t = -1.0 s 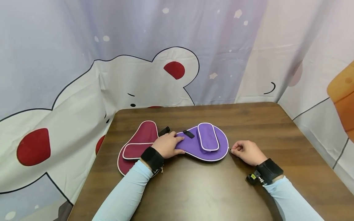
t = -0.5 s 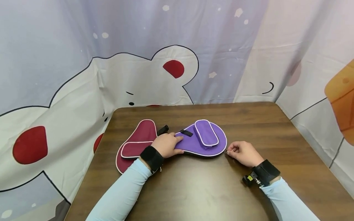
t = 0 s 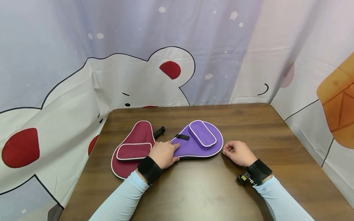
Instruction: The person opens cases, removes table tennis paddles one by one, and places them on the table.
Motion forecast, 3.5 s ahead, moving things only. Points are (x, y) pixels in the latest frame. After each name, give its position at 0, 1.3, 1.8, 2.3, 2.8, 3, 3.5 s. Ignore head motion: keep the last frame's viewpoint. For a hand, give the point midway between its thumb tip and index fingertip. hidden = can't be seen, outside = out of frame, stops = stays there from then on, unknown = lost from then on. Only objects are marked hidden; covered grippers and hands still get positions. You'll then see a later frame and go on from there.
purple paddle case: (197, 141) (195, 141) (194, 140) (194, 139) (194, 138) (193, 138) (191, 136)
left hand: (181, 153) (191, 164) (198, 167) (197, 164) (199, 160) (200, 161) (206, 159)
right hand: (225, 153) (214, 152) (212, 155) (212, 153) (211, 157) (214, 155) (217, 154)

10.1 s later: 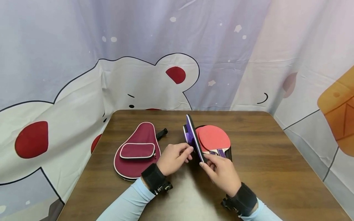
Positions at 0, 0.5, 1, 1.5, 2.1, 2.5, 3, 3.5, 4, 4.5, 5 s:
purple paddle case: (200, 146) (199, 152) (196, 154) (193, 155) (191, 155) stops
red table tennis paddle: (215, 139) (215, 139) (216, 140) (216, 141) (233, 135) (257, 131) (269, 126) stops
left hand: (194, 152) (184, 153) (174, 156) (170, 158) (167, 158) (164, 159) (163, 163) (162, 165) (162, 164) (166, 161) (165, 160)
right hand: (202, 161) (194, 167) (221, 161) (223, 166) (240, 158) (264, 151) (277, 144) (281, 144) (279, 140) (218, 158) (206, 168)

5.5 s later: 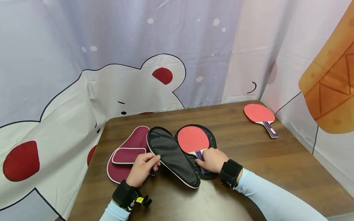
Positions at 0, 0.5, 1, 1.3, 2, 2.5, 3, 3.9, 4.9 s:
red table tennis paddle: (194, 142) (193, 142) (193, 142) (193, 140) (199, 135) (206, 124) stops
right hand: (202, 164) (203, 162) (203, 162) (205, 160) (211, 153) (216, 141) (216, 136) (203, 138) (170, 166)

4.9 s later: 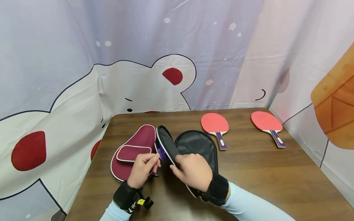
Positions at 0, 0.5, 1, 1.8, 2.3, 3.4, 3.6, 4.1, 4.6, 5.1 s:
purple paddle case: (185, 157) (189, 156) (193, 155) (196, 157) (196, 157) (196, 157) (196, 157) (196, 157) (195, 164) (170, 160)
maroon paddle case: (135, 153) (135, 153) (135, 153) (135, 153) (138, 154) (153, 149) (163, 148) (186, 148) (215, 141) (217, 146)
left hand: (160, 162) (160, 163) (160, 162) (154, 157) (142, 152) (153, 150) (163, 150) (188, 149) (191, 144) (159, 149)
right hand: (176, 168) (193, 161) (205, 158) (216, 161) (218, 160) (193, 150) (187, 150) (194, 148) (224, 142) (227, 147)

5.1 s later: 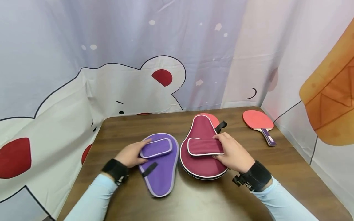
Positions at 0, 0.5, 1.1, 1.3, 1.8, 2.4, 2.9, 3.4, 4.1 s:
purple paddle case: (160, 161) (112, 165) (110, 162) stops
maroon paddle case: (204, 147) (181, 151) (180, 146) (181, 147) (177, 149) stops
left hand: (149, 151) (100, 159) (174, 146) (178, 148) (174, 151) (175, 151) (174, 158) (176, 155) (170, 154)
right hand: (215, 148) (190, 150) (207, 154) (204, 159) (204, 157) (203, 162) (206, 155) (207, 161) (206, 162)

